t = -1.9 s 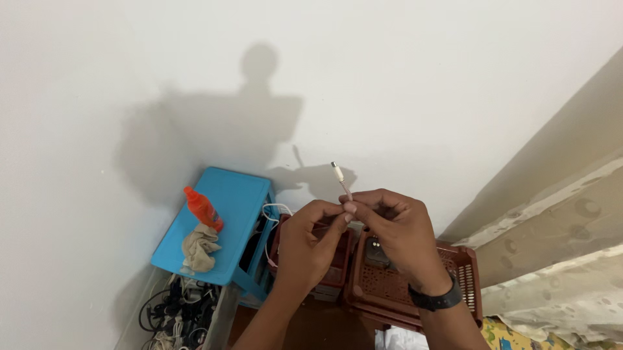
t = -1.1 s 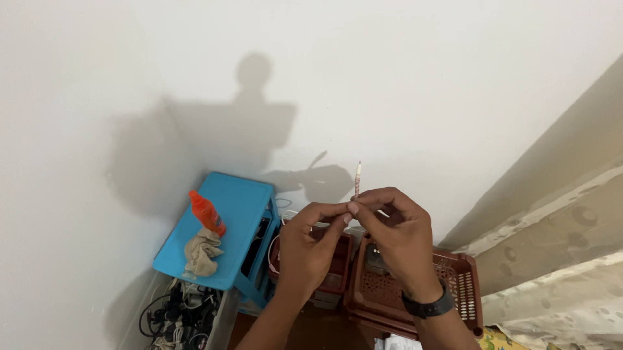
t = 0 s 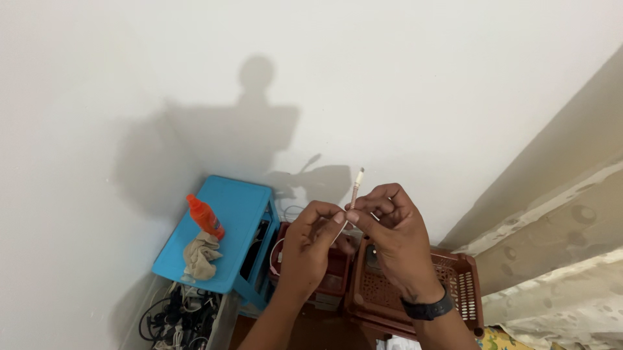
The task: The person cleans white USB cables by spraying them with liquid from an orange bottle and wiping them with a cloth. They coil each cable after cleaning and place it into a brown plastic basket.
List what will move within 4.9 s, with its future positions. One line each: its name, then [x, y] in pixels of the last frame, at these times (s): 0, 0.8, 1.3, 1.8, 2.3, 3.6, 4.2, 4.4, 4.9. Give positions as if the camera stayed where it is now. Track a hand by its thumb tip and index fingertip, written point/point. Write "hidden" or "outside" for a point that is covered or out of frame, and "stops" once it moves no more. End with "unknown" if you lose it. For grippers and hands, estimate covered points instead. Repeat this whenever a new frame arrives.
white USB cable with pink sleeve: [337, 233] [332, 216] [331, 224] [323, 219] [321, 224] [318, 229] [314, 226] [315, 221] [316, 228]
thin reddish coiled wire: [354, 196] [357, 201] [357, 223] [360, 211] [356, 218] [353, 219] [340, 206] [350, 213] [338, 201]
left hand: [341, 216]/[347, 217] [342, 211]/[346, 208] [351, 227]/[348, 223] [341, 210]/[338, 210] [339, 220]/[336, 218] [335, 224]/[336, 220] [325, 207]/[324, 206] [338, 216]/[337, 214] [324, 205]/[322, 205]
right hand: [354, 211]/[364, 198] [355, 214]/[368, 197] [360, 225]/[363, 204] [360, 221]/[384, 216] [368, 208]/[400, 207] [384, 198]/[421, 202] [366, 245]/[368, 233] [369, 245]/[356, 238] [346, 243]/[342, 244]

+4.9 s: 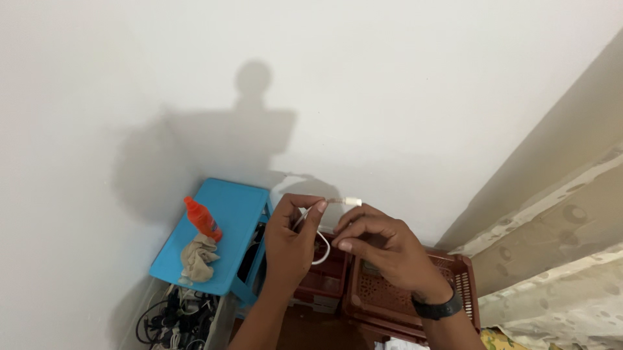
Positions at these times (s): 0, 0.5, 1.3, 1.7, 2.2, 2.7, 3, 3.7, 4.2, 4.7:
thin reddish coiled wire: [335, 201] [345, 206] [360, 214] [359, 210] [348, 220] [367, 209] [364, 208] [355, 226] [355, 222] [358, 194]
left hand: [321, 205]/[319, 205] [339, 217]/[334, 218] [341, 223]/[340, 221] [334, 222]/[333, 222] [330, 210]/[329, 210] [341, 223]/[339, 222] [344, 233]/[345, 229] [326, 210]/[327, 209] [333, 217]/[331, 215] [337, 227]/[336, 226]
right hand: [342, 242]/[339, 244] [347, 223]/[343, 207] [367, 202]/[363, 198] [373, 203]/[369, 197] [352, 238]/[345, 235] [365, 217]/[369, 216] [369, 214]/[368, 210] [360, 235]/[358, 234] [358, 226]/[355, 225] [365, 206]/[364, 198]

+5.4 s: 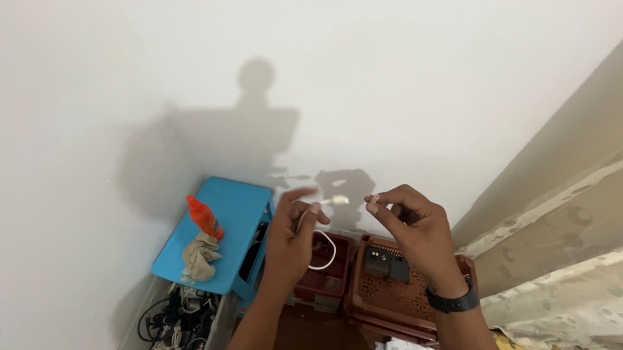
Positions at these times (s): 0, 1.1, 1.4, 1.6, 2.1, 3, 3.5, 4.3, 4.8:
white USB cable with pink sleeve: [319, 230] [323, 229] [311, 259] [303, 256] [300, 242] [307, 189] [298, 230] [311, 217] [330, 198]
thin reddish coiled wire: [374, 199] [339, 219] [324, 242] [318, 242] hidden hidden hidden [324, 257] [324, 257]
left hand: [315, 208]/[316, 195] [302, 214]/[313, 205] [292, 249]/[300, 230] [288, 265]/[296, 246] [285, 245]/[294, 235] [335, 225]/[337, 210] [295, 198]/[305, 180] [302, 175]/[309, 150] [307, 189]/[340, 181]
right hand: [373, 207]/[370, 202] [341, 221]/[341, 216] [327, 241]/[332, 237] [322, 242]/[325, 238] [309, 252]/[300, 235] [339, 215]/[336, 208] [317, 242]/[307, 239] [316, 235]/[305, 225] [354, 193]/[340, 190]

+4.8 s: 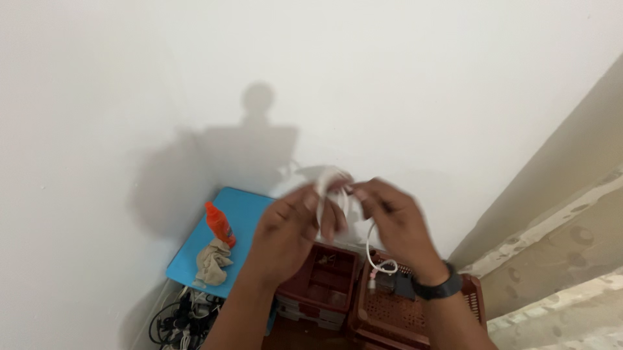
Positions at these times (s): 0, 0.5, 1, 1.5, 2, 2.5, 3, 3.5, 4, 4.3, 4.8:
white USB cable with pink sleeve: [336, 199] [362, 224] [345, 205] [342, 219] [339, 204] [348, 210] [342, 198] [305, 186] [336, 234] [313, 228] [325, 247]
left hand: [315, 189]/[346, 183] [346, 226]/[363, 240] [348, 214]/[352, 213] [318, 223]/[345, 233] [308, 205]/[333, 217] [314, 202]/[340, 219] [324, 201]/[344, 208] [277, 175]/[298, 179] [318, 202]/[336, 246] [291, 190]/[310, 235] [313, 212]/[323, 246]
right hand: [359, 197]/[346, 193] [377, 223]/[375, 212] [352, 241]/[350, 238] [387, 208]/[372, 210] [385, 208]/[377, 209] [381, 186]/[371, 184] [361, 205]/[360, 185] [348, 253]/[340, 236] [350, 208]/[352, 200] [337, 219]/[327, 207] [345, 244]/[343, 235]

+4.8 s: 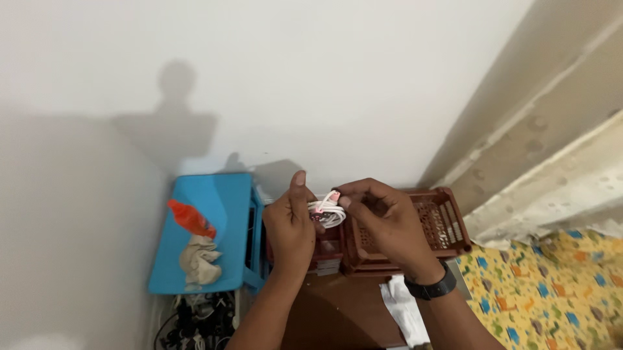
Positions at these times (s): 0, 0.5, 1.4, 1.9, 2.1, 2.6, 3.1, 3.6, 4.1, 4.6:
white USB cable with pink sleeve: [327, 210] [399, 202] [459, 204] [450, 206] [419, 220] stops
off-white coiled USB cable: hidden hidden hidden hidden hidden hidden outside outside outside [174, 324]
left hand: [303, 180]/[320, 210] [370, 173]/[375, 209] [440, 215]/[435, 201] [440, 232]/[441, 222] [434, 232]/[432, 218] [330, 256]/[326, 244] outside outside outside/[145, 339] [152, 346]/[149, 315]
right hand: [343, 201]/[337, 194] [396, 211]/[395, 192] [456, 209]/[463, 190] [449, 216]/[445, 204] [444, 217]/[441, 206] [336, 251]/[328, 239] outside outside outside/[163, 342] [178, 329]/[172, 316]

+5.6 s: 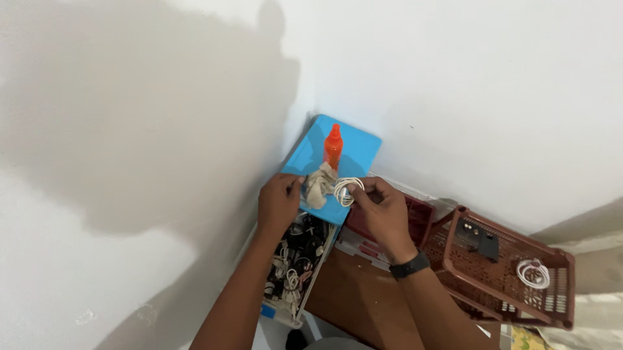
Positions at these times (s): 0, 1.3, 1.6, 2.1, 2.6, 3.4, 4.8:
off-white coiled USB cable: [349, 192] [330, 174] [361, 169] [364, 169] [366, 168] [330, 168] [293, 182]
orange spray bottle: [333, 149] [403, 199] [413, 203] [411, 185] [408, 181] [362, 177] [344, 140]
left hand: [302, 178]/[301, 178] [322, 170]/[337, 165] [351, 160]/[366, 149] [356, 160]/[369, 147] [356, 160]/[370, 146] [318, 158]/[332, 146] [282, 169]/[296, 167]
right hand: [352, 187]/[351, 186] [397, 180]/[396, 130] [390, 191]/[404, 144] [389, 184]/[400, 154] [388, 182]/[400, 153] [347, 183]/[354, 155] [331, 144]/[349, 115]

